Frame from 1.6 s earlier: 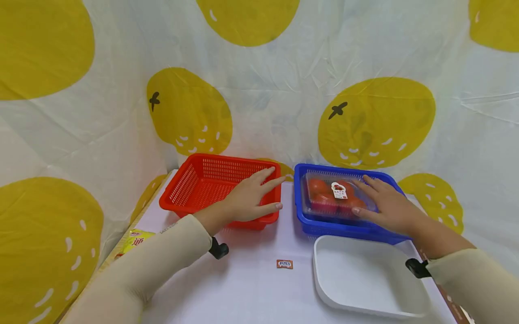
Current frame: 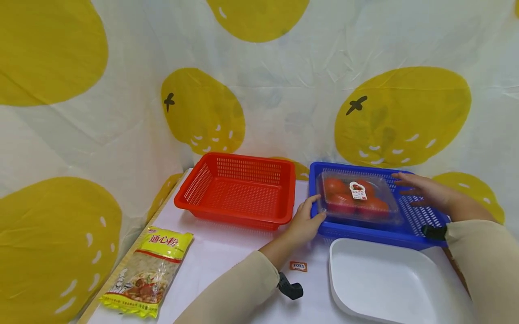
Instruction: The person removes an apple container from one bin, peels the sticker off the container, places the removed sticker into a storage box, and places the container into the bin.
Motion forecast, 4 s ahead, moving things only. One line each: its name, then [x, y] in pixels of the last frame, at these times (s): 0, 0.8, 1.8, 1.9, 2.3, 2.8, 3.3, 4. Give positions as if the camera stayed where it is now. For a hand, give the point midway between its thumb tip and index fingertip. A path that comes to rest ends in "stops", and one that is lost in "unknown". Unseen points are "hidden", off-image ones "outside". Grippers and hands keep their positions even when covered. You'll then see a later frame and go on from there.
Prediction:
clear plastic container of red fruit: [358, 198] [358, 198] [361, 196] [361, 194] [361, 192] [372, 182] [391, 183] [389, 206]
white sticker with red fruit picture: [358, 191] [358, 191] [359, 189] [358, 187] [357, 186] [369, 175] [390, 174] [389, 194]
left hand: [328, 203] [329, 203] [328, 201] [328, 201] [328, 202] [328, 202] [330, 195] [344, 172]
right hand: [401, 176] [390, 182] [386, 179] [387, 178] [390, 175] [405, 166] [433, 166] [435, 187]

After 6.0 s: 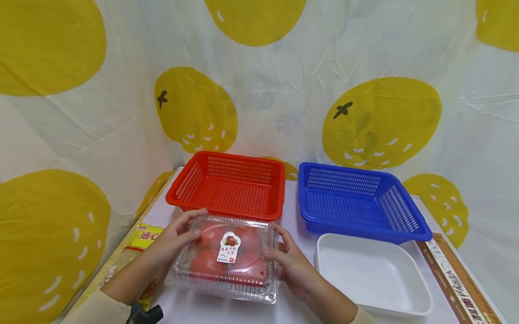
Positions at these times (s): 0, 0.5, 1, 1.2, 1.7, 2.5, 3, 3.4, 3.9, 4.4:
clear plastic container of red fruit: [229, 257] [218, 267] stops
white sticker with red fruit picture: [229, 248] [219, 258] [217, 261] [219, 261] [219, 261] [219, 261] [218, 263] [219, 262] [237, 263] [304, 267]
left hand: [209, 222] [203, 231] stops
right hand: [272, 238] [262, 249] [259, 250] [260, 249] [252, 248] [225, 256] [223, 256] [226, 252] [240, 247] [312, 247]

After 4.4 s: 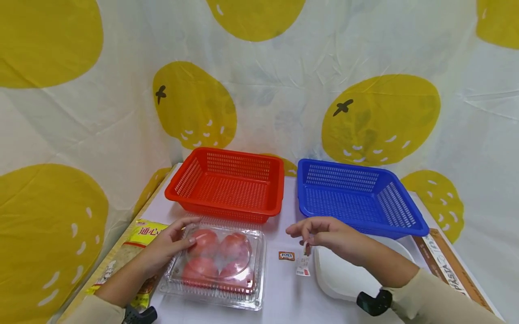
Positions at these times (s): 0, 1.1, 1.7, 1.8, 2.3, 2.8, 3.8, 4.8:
white sticker with red fruit picture: [304, 261] [343, 270] stops
left hand: [203, 229] [203, 230] [201, 229] [199, 226] [186, 200] [176, 184] [183, 188] [183, 189]
right hand: [312, 242] [358, 262] [357, 258] [355, 258] [325, 242] [287, 235] [259, 243] [255, 237]

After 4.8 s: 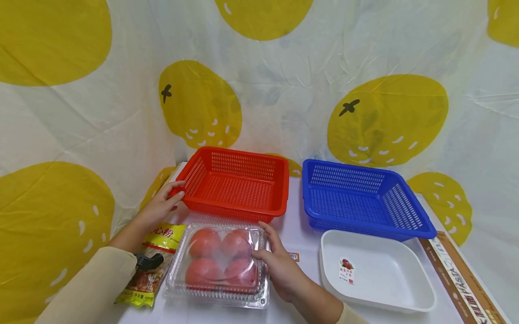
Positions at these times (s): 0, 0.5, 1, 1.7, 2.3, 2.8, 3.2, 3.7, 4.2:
clear plastic container of red fruit: [220, 263] [226, 263] [255, 251] [270, 186] [248, 165] [232, 168] [224, 172] stops
right hand: [260, 237] [267, 238] [300, 228] [317, 164] [286, 148] [266, 155] [259, 157] [255, 152] [254, 155]

